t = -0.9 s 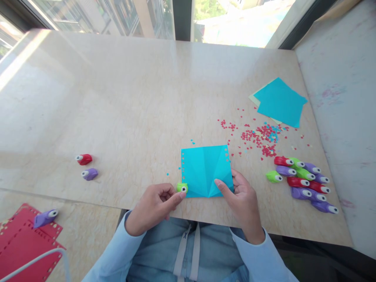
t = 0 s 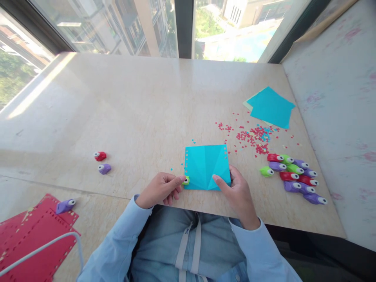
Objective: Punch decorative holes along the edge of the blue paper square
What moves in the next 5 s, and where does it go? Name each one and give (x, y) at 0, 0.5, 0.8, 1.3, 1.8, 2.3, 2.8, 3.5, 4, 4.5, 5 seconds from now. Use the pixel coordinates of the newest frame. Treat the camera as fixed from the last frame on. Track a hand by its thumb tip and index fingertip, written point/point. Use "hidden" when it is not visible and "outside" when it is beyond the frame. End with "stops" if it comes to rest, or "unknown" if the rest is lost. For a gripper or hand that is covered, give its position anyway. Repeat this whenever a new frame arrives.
green craft punch: (186, 181) (186, 180) (186, 180) (186, 180) (186, 179) (186, 180) (166, 172) (127, 158) stops
green craft punch: (267, 172) (267, 172) (267, 172) (267, 172) (267, 172) (267, 172) (267, 172) (267, 172) (267, 172) (267, 172) (253, 169)
left hand: (188, 176)/(180, 192) (191, 180)/(179, 191) (191, 179)/(181, 189) (192, 180)/(180, 187) (194, 180)/(181, 188) (191, 181)/(180, 186) (166, 168)/(163, 177) (147, 168)/(150, 174) (162, 170)/(163, 172) (191, 165)/(184, 155) (188, 166)/(187, 161)
right hand: (215, 175)/(219, 168) (217, 173)/(219, 168) (217, 173)/(219, 168) (216, 173)/(218, 165) (217, 174)/(219, 165) (219, 174)/(220, 169) (223, 175)/(224, 171) (222, 174)/(225, 172) (220, 175)/(223, 166) (224, 175)/(224, 168) (250, 175)/(251, 165)

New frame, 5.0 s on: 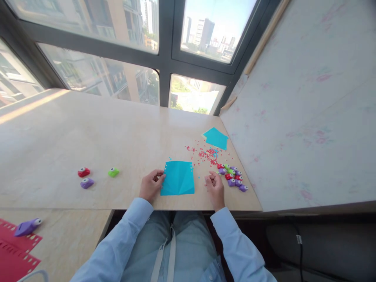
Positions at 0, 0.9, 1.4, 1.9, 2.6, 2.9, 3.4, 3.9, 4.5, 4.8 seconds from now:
green craft punch: (210, 175) (196, 173) (196, 173) (198, 174) (196, 173) stops
right hand: (207, 176)/(209, 172) (199, 174)/(196, 171) (198, 174)/(197, 168) (198, 173)/(204, 171) (197, 176)/(195, 171) stops

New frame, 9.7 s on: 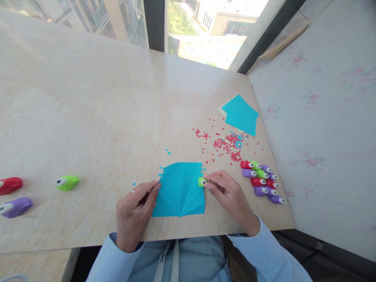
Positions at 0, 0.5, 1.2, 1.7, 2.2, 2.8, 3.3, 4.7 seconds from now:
blue paper square with punched edges: (180, 190) (181, 190) (181, 191) (181, 195) (180, 197) (178, 199) (178, 198) (185, 195)
green craft punch: (202, 182) (202, 182) (202, 182) (202, 182) (202, 182) (202, 179) (202, 180) (224, 181)
left hand: (159, 188)/(159, 184) (159, 188)/(159, 184) (160, 188)/(159, 183) (160, 187)/(160, 182) (160, 185)/(161, 180) (160, 185)/(163, 181) (160, 186)/(163, 180) (164, 180)/(162, 171)
right hand: (207, 184)/(202, 179) (206, 187)/(202, 179) (205, 187)/(202, 179) (211, 181)/(210, 175) (202, 184)/(209, 179) (205, 178)/(208, 178) (206, 179)/(208, 179) (226, 183)/(223, 172)

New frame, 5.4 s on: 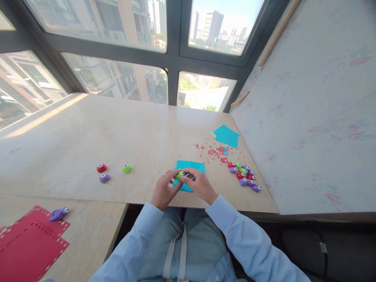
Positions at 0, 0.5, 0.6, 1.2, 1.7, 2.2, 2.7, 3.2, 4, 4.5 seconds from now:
green craft punch: (179, 175) (147, 168) (146, 168) (146, 168) (151, 166) (161, 177) (166, 186) (166, 188) (167, 185) (167, 185)
left hand: (181, 180)/(181, 171) (150, 171)/(144, 166) (147, 172)/(140, 167) (158, 176)/(154, 172) (154, 166)/(149, 164) (163, 178)/(164, 170) (163, 188)/(168, 181) (165, 191)/(169, 183) (166, 188)/(168, 181) (166, 188)/(168, 181)
right hand: (182, 177)/(181, 173) (208, 174)/(207, 173) (213, 173)/(213, 173) (215, 176)/(214, 175) (213, 174)/(213, 172) (201, 177)/(205, 171) (201, 178)/(201, 171) (177, 207)/(178, 185) (183, 192)/(180, 186) (181, 190)/(177, 186)

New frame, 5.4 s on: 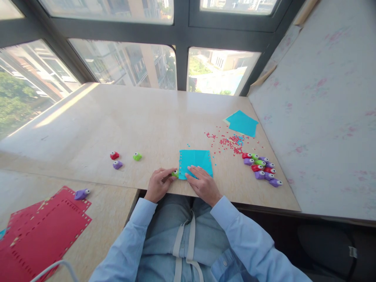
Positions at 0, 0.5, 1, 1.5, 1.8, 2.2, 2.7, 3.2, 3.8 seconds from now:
left hand: (175, 177)/(177, 169) (176, 176)/(178, 169) (176, 176)/(177, 169) (176, 177)/(177, 169) (175, 177)/(177, 169) (175, 177)/(177, 169) (176, 177)/(178, 170) (177, 177)/(179, 170) (171, 172)/(168, 174)

